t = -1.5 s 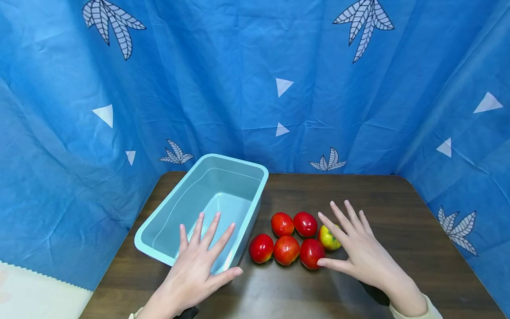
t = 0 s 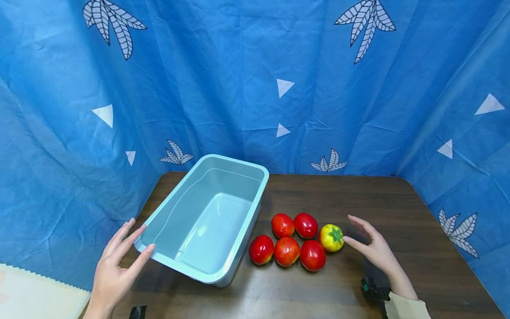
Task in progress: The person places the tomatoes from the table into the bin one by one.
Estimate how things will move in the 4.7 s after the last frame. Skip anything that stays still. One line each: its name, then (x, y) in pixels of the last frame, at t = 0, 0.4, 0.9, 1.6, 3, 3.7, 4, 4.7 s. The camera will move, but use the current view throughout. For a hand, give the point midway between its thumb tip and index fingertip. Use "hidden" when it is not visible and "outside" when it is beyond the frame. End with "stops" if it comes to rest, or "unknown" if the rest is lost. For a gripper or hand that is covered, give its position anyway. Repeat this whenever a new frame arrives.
light blue plastic bin: (206, 219) (206, 219) (206, 219) (206, 218) (211, 222) (215, 223) (217, 222) (218, 220)
yellow-red tomato with green stem: (331, 237) (331, 237) (331, 237) (333, 237) (325, 225) (304, 222) (291, 221) (260, 215)
left hand: (145, 240) (144, 239) (143, 239) (143, 239) (149, 251) (155, 254) (158, 254) (162, 253)
right hand: (349, 228) (340, 231) (331, 233) (332, 234) (322, 222) (299, 221) (287, 220) (258, 212)

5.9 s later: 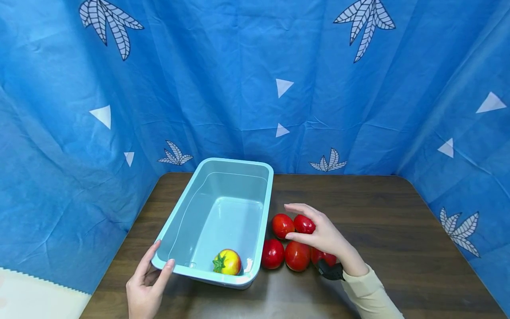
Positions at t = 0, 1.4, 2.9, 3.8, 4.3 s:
red tomato: (304, 224) (306, 225) (309, 210) (290, 193) (270, 199)
right hand: (286, 223) (312, 224) (316, 209) (297, 191) (276, 196)

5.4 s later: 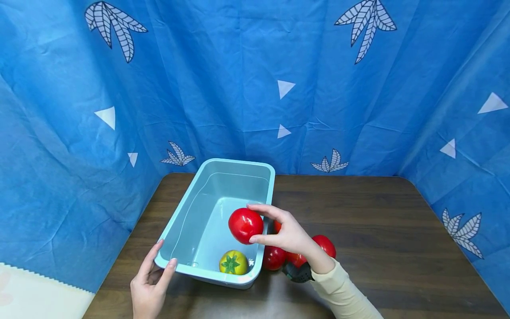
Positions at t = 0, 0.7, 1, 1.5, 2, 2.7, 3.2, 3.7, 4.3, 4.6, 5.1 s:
red tomato: (245, 225) (234, 213) stops
red tomato: (324, 247) (324, 247) (324, 247) (324, 247) (324, 247) (320, 248) (320, 246) (317, 240) (313, 231) (309, 227) (298, 219)
right hand: (250, 224) (284, 219) (304, 219) (318, 228) (320, 240) (320, 248) (320, 246) (317, 239) (313, 230) (310, 225) (300, 217)

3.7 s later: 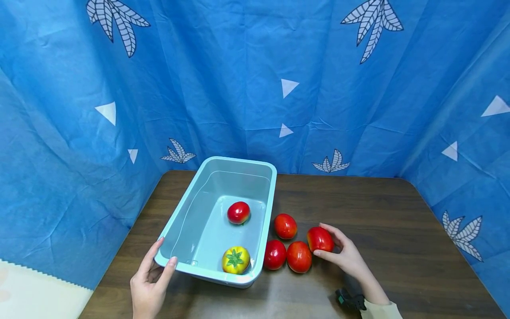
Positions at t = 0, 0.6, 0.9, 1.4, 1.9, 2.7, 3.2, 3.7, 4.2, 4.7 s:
red tomato: (320, 241) (316, 232) (312, 228) (302, 219) (288, 214) (257, 223) (250, 229) (224, 257) stops
right hand: (318, 239) (315, 230) (311, 226) (302, 217) (287, 212) (256, 222) (247, 227) (249, 230) (261, 231) (274, 230)

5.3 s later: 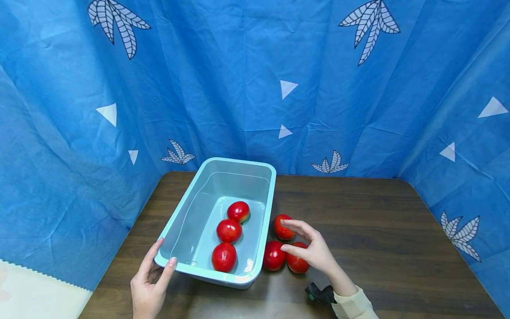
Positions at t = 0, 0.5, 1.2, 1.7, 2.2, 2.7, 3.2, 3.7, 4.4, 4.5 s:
orange-red tomato: (298, 259) (298, 259) (300, 259) (299, 261) (301, 259) (301, 252) (298, 243) (290, 235) (274, 229) (271, 230)
right hand: (283, 235) (288, 242) (289, 250) (289, 253) (291, 247) (292, 241) (290, 231) (280, 222) (264, 219) (261, 219)

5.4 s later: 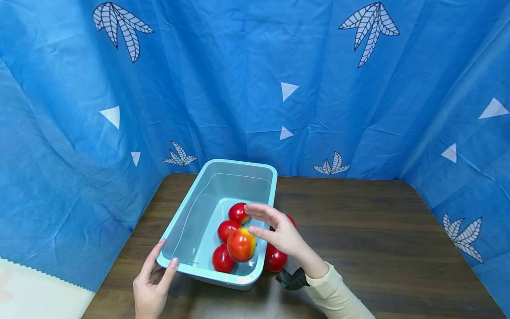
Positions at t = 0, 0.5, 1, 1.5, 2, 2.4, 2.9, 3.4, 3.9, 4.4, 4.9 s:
orange-red tomato: (241, 245) (226, 265) stops
right hand: (247, 220) (254, 221) (269, 215) (282, 214) (289, 215) (290, 218) (287, 222) (286, 225) (285, 226) (286, 224) (289, 221)

